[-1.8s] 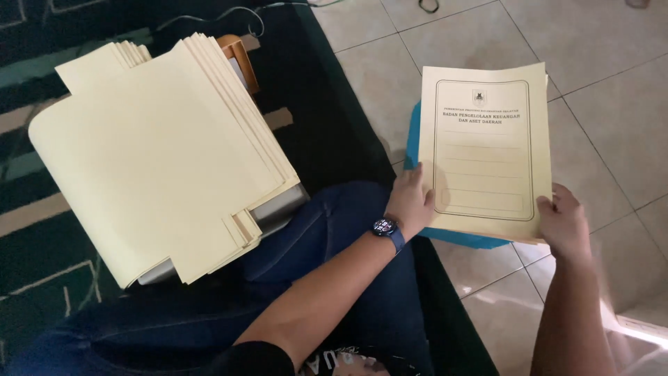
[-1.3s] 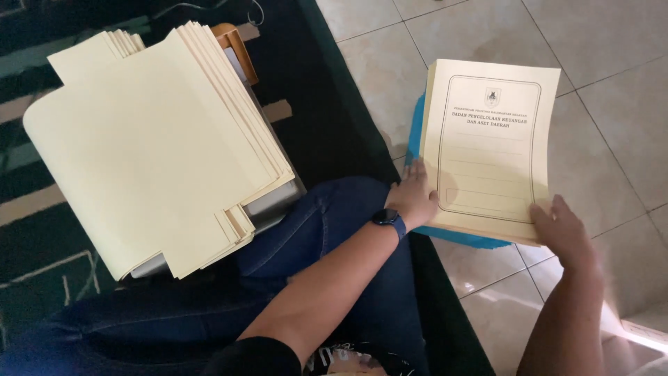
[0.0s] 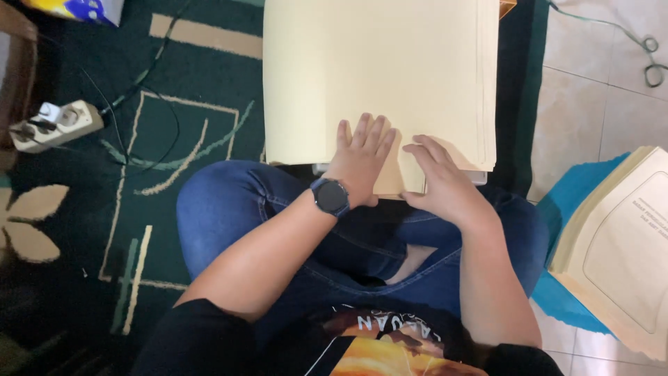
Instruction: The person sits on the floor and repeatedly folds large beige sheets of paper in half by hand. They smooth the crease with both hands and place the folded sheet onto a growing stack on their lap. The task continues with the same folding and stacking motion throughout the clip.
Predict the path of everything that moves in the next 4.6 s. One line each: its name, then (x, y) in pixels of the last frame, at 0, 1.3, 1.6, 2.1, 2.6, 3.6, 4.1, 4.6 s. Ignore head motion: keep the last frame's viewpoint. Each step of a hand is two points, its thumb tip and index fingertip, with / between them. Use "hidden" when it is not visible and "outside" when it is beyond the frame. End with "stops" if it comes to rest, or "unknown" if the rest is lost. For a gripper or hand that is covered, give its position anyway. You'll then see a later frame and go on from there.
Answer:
beige printed paper folder: (378, 84) (380, 83) (379, 81) (377, 81) (376, 69) (353, 71) (346, 55) (388, 98)
left hand: (370, 200)/(392, 130) (373, 149)/(384, 96) (373, 146)/(377, 114) (391, 162)/(395, 139) (378, 164)/(386, 153) (410, 163)/(421, 138) (404, 153)/(425, 134) (414, 199)/(470, 208)
right hand: (406, 197)/(407, 150) (412, 157)/(434, 131) (408, 158)/(459, 115) (456, 150)/(507, 113) (465, 146)/(471, 119) (432, 8)/outside (438, 108)/(435, 87) (534, 121)/(550, 92)

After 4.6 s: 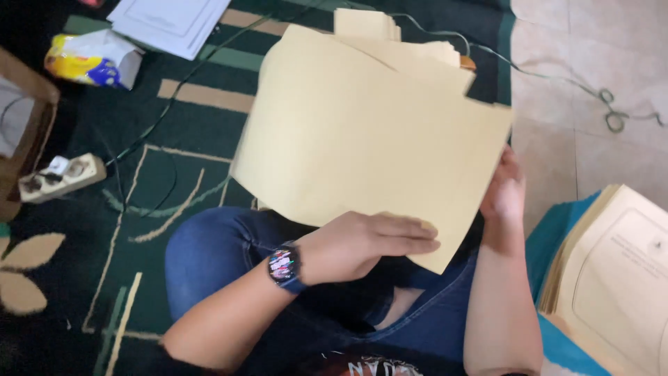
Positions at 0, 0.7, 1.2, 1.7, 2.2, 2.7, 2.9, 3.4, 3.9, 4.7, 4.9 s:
beige printed paper folder: (371, 146) (397, 144) (369, 156) (369, 156) (367, 155) (367, 160) (369, 154) (494, 152) outside (638, 287) (642, 293)
left hand: (387, 237)/(435, 243) (304, 152)/(313, 125) (284, 126)/(277, 109) (333, 141)/(322, 115) (323, 136)/(320, 113) (345, 182)/(338, 145) (321, 216)/(337, 170) (348, 206)/(391, 181) (573, 281)/(575, 264) (553, 286)/(545, 268) (575, 302)/(578, 272)
right hand: (498, 165)/(509, 139) (491, 160)/(495, 149) (445, 159)/(459, 140) (345, 155)/(341, 130) (405, 125)/(423, 102) (399, 181)/(423, 153) (409, 176)/(432, 147) (531, 182)/(542, 172) (667, 339)/outside (650, 344)/(649, 348) (660, 347)/outside

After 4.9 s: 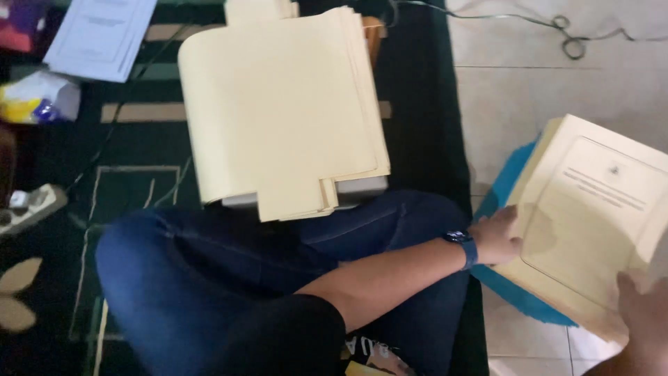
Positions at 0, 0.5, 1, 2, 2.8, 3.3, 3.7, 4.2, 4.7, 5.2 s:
beige printed paper folder: (590, 219) (526, 209) stops
beige printed paper folder: (280, 110) (280, 110) (255, 108) (274, 106) (269, 109) (248, 102) (250, 105) (242, 107) (262, 110) (252, 104)
left hand: (517, 240)/(521, 209) (267, 196)/(274, 168) (261, 190)/(265, 138) (270, 164)/(276, 139) (297, 175)/(307, 152) (268, 171)/(274, 167) (307, 181)/(312, 150) (318, 179)/(323, 147) (312, 175)/(321, 151) (314, 168)/(328, 147)
right hand: (626, 275)/(659, 287) (409, 205)/(413, 180) (279, 215)/(289, 157) (292, 170)/(313, 135) (346, 137)/(372, 109) (351, 124)/(345, 102) (312, 143)/(318, 119) (307, 145)/(331, 117) (314, 45)/(317, 20) (328, 98)/(328, 91)

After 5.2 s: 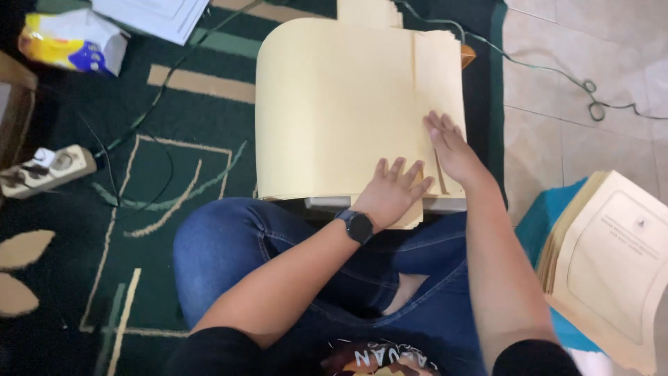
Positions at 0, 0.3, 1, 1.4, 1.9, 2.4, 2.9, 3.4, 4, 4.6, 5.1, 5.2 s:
beige printed paper folder: (344, 113) (388, 130) (446, 127) (393, 139) (374, 148) (377, 150) (384, 148) (469, 135) (657, 234) (628, 294) (602, 274) (607, 282)
left hand: (412, 195)/(429, 177) (438, 204)/(456, 189) (318, 128)/(329, 110) (297, 109)/(303, 95) (344, 137)/(329, 108) (339, 128)/(324, 100) (346, 189)/(356, 156) (364, 180)/(401, 157) (564, 253)/(553, 232) (558, 290)/(553, 279) (563, 301)/(574, 293) (496, 259)/(506, 248)
right hand: (434, 129)/(425, 119) (510, 155)/(508, 137) (523, 162)/(526, 145) (483, 152)/(495, 133) (422, 153)/(430, 135) (420, 109)/(440, 88) (435, 177)/(457, 154) (565, 190)/(574, 170) (659, 310)/outside (640, 359)/(652, 360) (630, 329)/(630, 342) (587, 291)/(609, 276)

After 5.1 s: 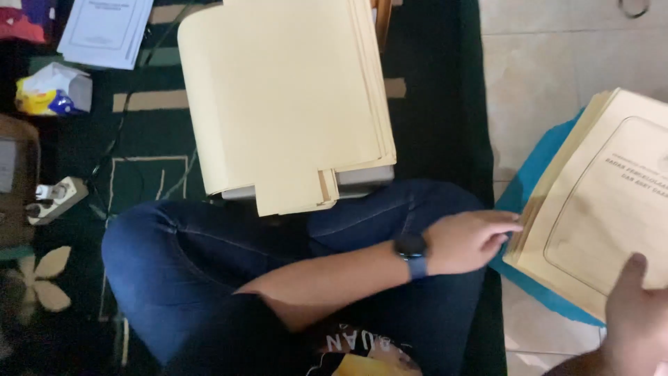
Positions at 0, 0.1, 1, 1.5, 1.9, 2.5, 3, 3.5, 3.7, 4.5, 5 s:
beige printed paper folder: (605, 198) (578, 212) stops
beige printed paper folder: (284, 94) (284, 94) (244, 93) (259, 99) (264, 100) (250, 96) (248, 107) (256, 95) (257, 95) (215, 118) (294, 95)
left hand: (499, 240)/(517, 229) (374, 205)/(387, 190) (254, 162)/(259, 157) (258, 156)/(260, 127) (277, 171)/(275, 136) (261, 171)/(272, 154) (316, 179)/(318, 140) (319, 180)/(322, 143) (314, 178)/(314, 142) (263, 183)/(283, 162) (113, 125)/(130, 105)
right hand: (647, 263)/(652, 280) (540, 223)/(564, 200) (309, 164)/(310, 146) (295, 163)/(317, 128) (285, 167)/(315, 121) (354, 135)/(360, 124) (319, 165)/(330, 155) (331, 82)/(330, 54) (313, 23)/outside (392, 102)/(394, 72) (399, 100)/(402, 81)

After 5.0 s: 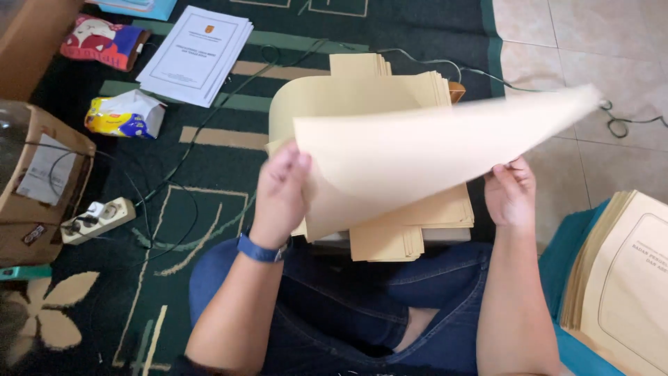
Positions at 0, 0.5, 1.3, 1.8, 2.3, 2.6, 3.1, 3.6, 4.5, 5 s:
beige printed paper folder: (417, 151) (374, 169) (372, 164) (371, 161) (415, 150) (539, 157) outside outside (638, 298) (638, 298)
stack of unfolded beige sheets: (365, 110) (365, 110) (365, 110) (365, 110) (365, 110) (365, 110) (365, 110) (365, 110) (391, 168) (354, 125)
small grey-topped stool: (446, 236) (446, 236) (446, 236) (446, 236) (446, 236) (446, 236) (446, 236) (446, 236) (420, 252) (391, 216)
left hand: (298, 155)/(314, 140) (299, 151)/(279, 125) (323, 152)/(317, 131) (358, 212)/(339, 163) (338, 215)/(362, 193) (441, 220)/(451, 215) (618, 320)/(611, 298) (601, 374)/(583, 307) (358, 287)/(375, 210) (329, 181)/(349, 156)
right hand: (497, 168)/(502, 154) (444, 169)/(454, 154) (387, 125)/(400, 101) (432, 191)/(455, 166) (528, 193)/(536, 177) (533, 214)/(547, 189) outside outside (438, 271)/(434, 222) (412, 210)/(397, 160)

